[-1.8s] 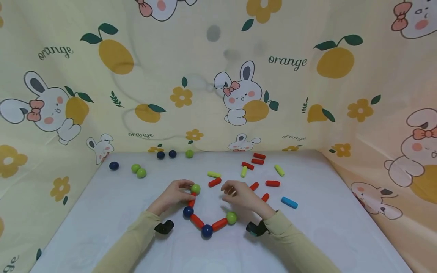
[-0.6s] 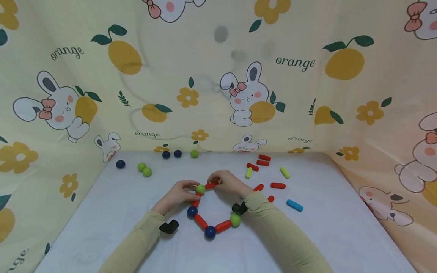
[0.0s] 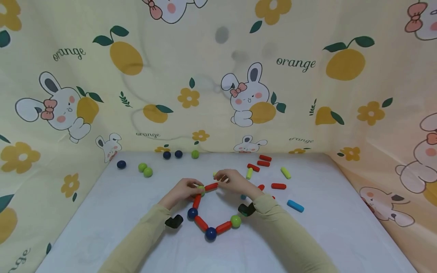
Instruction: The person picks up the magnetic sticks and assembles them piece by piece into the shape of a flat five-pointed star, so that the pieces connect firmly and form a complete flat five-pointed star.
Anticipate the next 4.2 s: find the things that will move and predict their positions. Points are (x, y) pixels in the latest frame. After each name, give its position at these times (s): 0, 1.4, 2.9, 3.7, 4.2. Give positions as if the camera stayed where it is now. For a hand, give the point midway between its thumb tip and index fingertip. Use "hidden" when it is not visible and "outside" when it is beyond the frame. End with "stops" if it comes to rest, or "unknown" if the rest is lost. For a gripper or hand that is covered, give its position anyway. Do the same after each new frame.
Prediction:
magnetic stick and ball assembly: (208, 219) (206, 209) stops
red magnetic stick: (212, 187) (192, 192) (187, 200) stops
left hand: (207, 188) (192, 198) (187, 190) (187, 177) (196, 145)
right hand: (220, 182) (228, 191) (193, 203) stops

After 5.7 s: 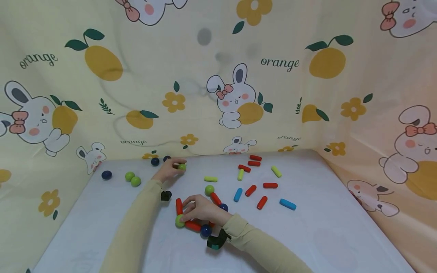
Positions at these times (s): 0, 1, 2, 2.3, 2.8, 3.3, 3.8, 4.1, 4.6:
red magnetic stick: (179, 206) (179, 207) (183, 204) (191, 200) (194, 201) stops
green magnetic ball: (182, 167) (178, 194) (186, 192) (198, 191) (203, 192) stops
blue magnetic stick: (238, 195) (238, 195) (238, 195) (238, 195) (238, 195) (235, 194) (217, 197) (213, 198) (212, 198)
left hand: (190, 166) (184, 192) (191, 194) (201, 192) (204, 193) (204, 193) (205, 193) (206, 192) (210, 190)
right hand: (186, 213) (185, 213) (219, 196) (227, 206) (242, 191) (238, 194) (222, 197) (218, 197) (218, 197)

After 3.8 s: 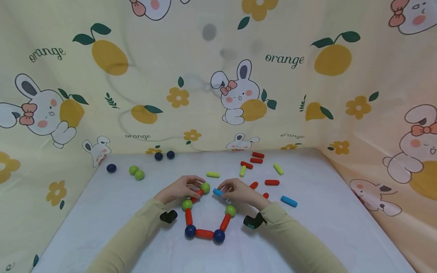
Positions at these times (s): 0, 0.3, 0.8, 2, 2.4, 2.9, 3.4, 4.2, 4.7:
magnetic stick and ball assembly: (208, 215) (207, 215) (207, 214) (207, 214) (208, 213) (208, 212) (202, 205) (198, 197) (200, 196)
red magnetic stick: (197, 196) (197, 196) (197, 196) (198, 197) (199, 198) (198, 197) (193, 191) (190, 184) (191, 184)
green magnetic ball: (206, 188) (206, 187) (206, 188) (208, 188) (210, 189) (209, 190) (202, 184) (199, 178) (200, 177)
blue magnetic stick: (219, 193) (215, 193) (215, 194) (216, 196) (218, 198) (217, 197) (212, 190) (207, 184) (209, 183)
lime green magnetic stick: (213, 174) (213, 174) (213, 174) (213, 174) (213, 174) (213, 174) (213, 174) (212, 173) (223, 173)
left hand: (208, 188) (208, 188) (212, 185) (214, 187) (216, 188) (199, 193) (189, 195) (185, 188) (187, 188)
right hand: (224, 192) (220, 193) (220, 192) (231, 207) (231, 205) (231, 203) (225, 194) (217, 173) (227, 173)

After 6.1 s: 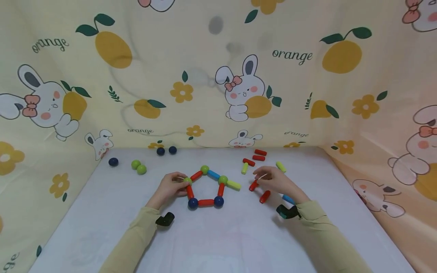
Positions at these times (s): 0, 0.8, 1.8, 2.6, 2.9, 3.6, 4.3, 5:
magnetic stick and ball assembly: (206, 188) hidden (205, 188) (205, 188) (205, 188) (205, 188) (207, 194) (218, 197)
red magnetic stick: (197, 176) hidden (195, 176) (196, 176) (196, 176) (196, 176) (191, 191) (210, 212)
green magnetic ball: (205, 170) hidden (204, 170) (204, 169) (204, 170) (204, 170) (192, 181) (198, 207)
blue magnetic stick: (214, 175) hidden (213, 175) (213, 175) (213, 175) (213, 175) (204, 178) (200, 194)
lime green magnetic stick: (234, 184) hidden (230, 182) (230, 182) (231, 183) (233, 184) (225, 174) (204, 174)
red magnetic stick: (265, 196) (262, 198) (233, 197) (230, 197) (230, 197) (231, 196) (232, 183) (218, 173)
right hand: (259, 178) (265, 197) (235, 197) (234, 196) (237, 194) (230, 210) (236, 196) (239, 181)

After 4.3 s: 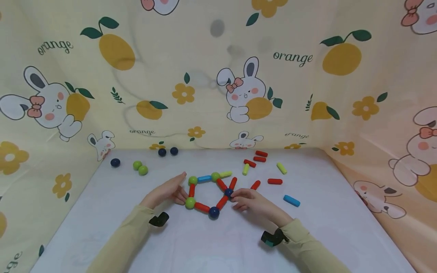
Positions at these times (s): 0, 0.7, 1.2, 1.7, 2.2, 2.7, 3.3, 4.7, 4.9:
magnetic stick and ball assembly: (208, 194) (219, 198) (225, 201) (221, 201) (220, 202) (220, 202) (220, 202) hidden (220, 201)
red magnetic stick: (192, 192) (211, 212) (224, 218) (222, 219) (220, 219) (220, 219) (220, 220) hidden (223, 222)
green magnetic ball: (193, 181) (199, 207) (210, 217) (208, 219) (206, 220) (207, 220) (206, 220) hidden (209, 224)
blue magnetic stick: (205, 179) (202, 195) (208, 204) (204, 206) (203, 207) (203, 207) (203, 207) hidden (204, 211)
lime green magnetic stick: (226, 174) (205, 174) (204, 182) (198, 185) (197, 186) (196, 185) (196, 186) hidden (198, 188)
red magnetic stick: (233, 184) (219, 174) (217, 177) (211, 178) (209, 179) (209, 178) (209, 179) hidden (208, 182)
green magnetic ball: (143, 170) (143, 170) (143, 170) (143, 170) (143, 170) (153, 176) (181, 174) (198, 178) (197, 178)
left hand: (192, 177) (197, 200) (205, 209) (165, 166) (147, 159) (161, 174) (187, 171) (202, 175) (201, 174)
right hand: (237, 197) (240, 182) (247, 190) (242, 189) stops

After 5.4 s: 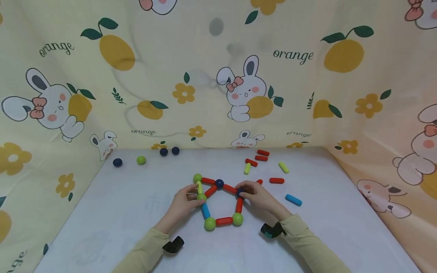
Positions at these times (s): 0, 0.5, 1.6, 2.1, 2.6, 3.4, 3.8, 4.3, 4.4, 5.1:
magnetic stick and ball assembly: (221, 202) (214, 199) (210, 193) (210, 193) (210, 192) (210, 193) (210, 193) (210, 192) (210, 192) (216, 197)
red magnetic stick: (224, 221) (208, 218) (200, 210) (200, 210) (200, 210) (200, 211) (200, 210) (200, 210) (200, 210) (222, 215)
green magnetic ball: (210, 224) (194, 215) (189, 205) (189, 204) (188, 204) (189, 205) (189, 204) (189, 204) (189, 205) (209, 220)
blue magnetic stick: (206, 211) (196, 202) (193, 193) (194, 193) (193, 193) (193, 193) (193, 193) (194, 192) (194, 193) (203, 208)
lime green magnetic stick: (199, 188) (199, 180) (203, 173) (203, 173) (203, 173) (203, 173) (203, 173) (203, 173) (203, 173) (195, 187)
red magnetic stick: (208, 181) (209, 177) (213, 172) (213, 172) (213, 173) (213, 172) (213, 172) (213, 172) (214, 172) (203, 180)
green magnetic ball: (197, 178) (201, 172) (207, 164) (207, 165) (207, 165) (207, 165) (207, 165) (207, 164) (207, 165) (192, 177)
red magnetic stick: (259, 182) (258, 184) (231, 179) (232, 180) (232, 180) (232, 180) (232, 181) (232, 180) (232, 180) (222, 175)
red magnetic stick: (277, 180) (277, 180) (277, 180) (277, 180) (276, 180) (242, 191) (239, 191) (240, 192) (241, 192) (237, 177)
left hand: (206, 192) (202, 186) (203, 178) (204, 177) (204, 178) (204, 178) (204, 179) (204, 163) (207, 161) (196, 168)
right hand: (241, 191) (253, 182) (233, 179) (250, 172) (278, 177) (245, 191) (243, 190) (243, 204) (240, 207) (243, 190)

